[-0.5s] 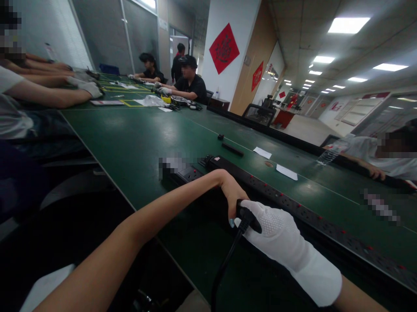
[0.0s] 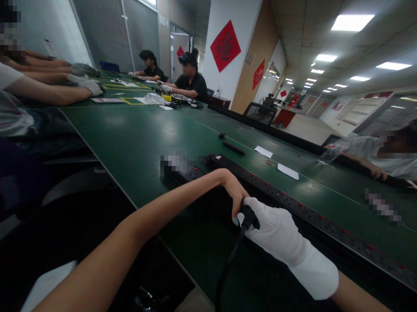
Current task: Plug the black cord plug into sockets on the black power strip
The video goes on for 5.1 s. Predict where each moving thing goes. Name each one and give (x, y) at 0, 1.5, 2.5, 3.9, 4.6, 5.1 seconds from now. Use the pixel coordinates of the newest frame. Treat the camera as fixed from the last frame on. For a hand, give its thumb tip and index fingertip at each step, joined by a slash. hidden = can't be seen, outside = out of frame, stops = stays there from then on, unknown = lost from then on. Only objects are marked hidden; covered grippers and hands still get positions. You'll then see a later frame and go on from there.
black plug with cord: (249, 216) hidden (232, 203) (233, 203) (229, 204) (270, 233)
long black power strip: (288, 246) (277, 232) (288, 243) (279, 240) (288, 245) (317, 271)
left hand: (233, 220)/(245, 224) (215, 206)/(229, 203) (218, 207)/(239, 203) (217, 206)/(234, 201) (216, 206)/(232, 201) (253, 238)/(269, 227)

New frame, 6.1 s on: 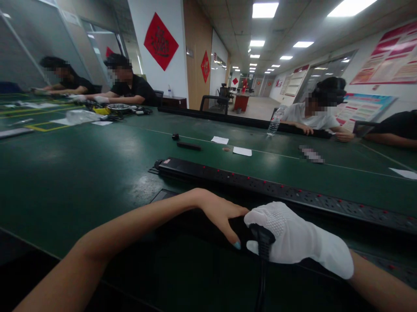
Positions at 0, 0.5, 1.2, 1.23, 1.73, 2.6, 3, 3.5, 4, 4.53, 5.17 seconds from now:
black plug with cord: (264, 237) (263, 238) (265, 241) (265, 242) (262, 233) (275, 212) (240, 209) (237, 236) (238, 230) stops
long black power strip: (309, 244) (312, 247) (319, 254) (319, 254) (317, 252) (326, 267) (294, 250) (293, 240) stops
left hand: (239, 246)/(262, 222) (239, 245)/(257, 221) (240, 247)/(257, 224) (240, 247)/(258, 224) (240, 247)/(266, 219) (225, 243)/(248, 217) (212, 235)/(237, 222) (214, 237)/(241, 223) (211, 233)/(242, 227) (216, 236)/(249, 218) (216, 235)/(246, 215)
right hand: (252, 239)/(254, 233) (253, 242)/(256, 230) (253, 239)/(256, 226) (253, 238)/(256, 226) (249, 238)/(254, 227) (257, 208)/(257, 202) (227, 212)/(234, 208) (226, 230)/(229, 223) (227, 232)/(230, 223) (228, 232)/(230, 221) (201, 215)/(207, 211)

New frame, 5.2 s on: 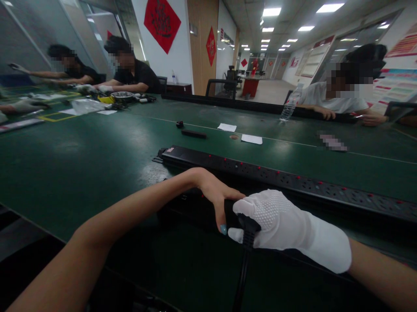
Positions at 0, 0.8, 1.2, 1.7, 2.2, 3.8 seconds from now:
black plug with cord: (249, 225) (246, 226) (246, 225) (246, 225) (247, 226) (233, 203)
long black power strip: (321, 246) (326, 250) (328, 250) (330, 251) (329, 252) (299, 251)
left hand: (222, 232)/(256, 208) (240, 216)/(245, 216) unknown
right hand: (206, 207)/(213, 203) (174, 181)/(178, 171) (202, 210)/(209, 202) (192, 206)/(198, 198) (195, 196)/(198, 190) (217, 206)/(226, 201)

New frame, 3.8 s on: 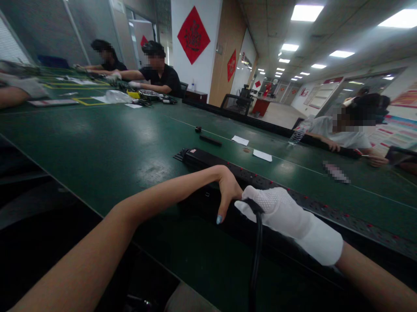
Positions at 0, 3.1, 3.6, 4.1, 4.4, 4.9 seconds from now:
black plug with cord: (254, 206) hidden (246, 216) (245, 217) (245, 217) (242, 222)
long black power strip: (311, 253) (325, 255) (326, 257) (327, 259) (324, 257) (325, 255)
left hand: (239, 219)/(256, 212) (229, 218)/(266, 220) (226, 218)/(259, 226) (226, 220)/(237, 228) (227, 221)/(236, 228) (228, 220)/(252, 227)

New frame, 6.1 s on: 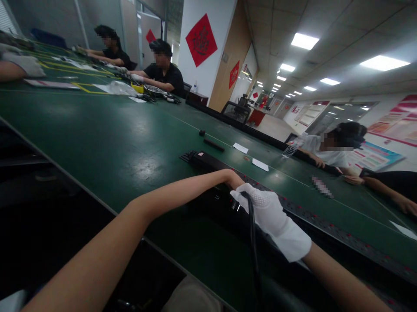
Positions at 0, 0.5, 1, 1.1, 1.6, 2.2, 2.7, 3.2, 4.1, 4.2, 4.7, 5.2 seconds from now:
black plug with cord: (244, 198) (235, 220) (238, 210) (238, 210) (236, 211) stops
long black power strip: (310, 255) (303, 254) (308, 251) (312, 252) (340, 274) stops
right hand: (239, 195)/(240, 194) (231, 217)/(230, 211) (231, 213)/(233, 204) (232, 213)/(233, 205) (233, 216)/(234, 205) (233, 216)/(233, 204) (233, 216)/(233, 206) (233, 215)/(234, 207) (232, 216)/(232, 202) unknown

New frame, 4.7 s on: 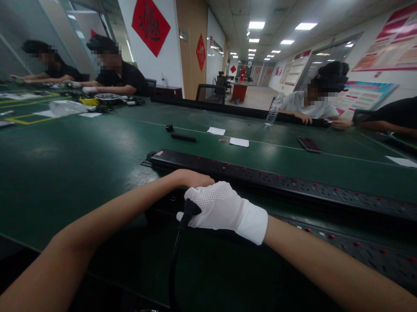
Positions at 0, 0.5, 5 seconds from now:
long black power strip: (315, 243) (315, 243) (181, 202)
left hand: (212, 198)/(210, 196) (212, 199)/(211, 197) (196, 181)/(200, 161)

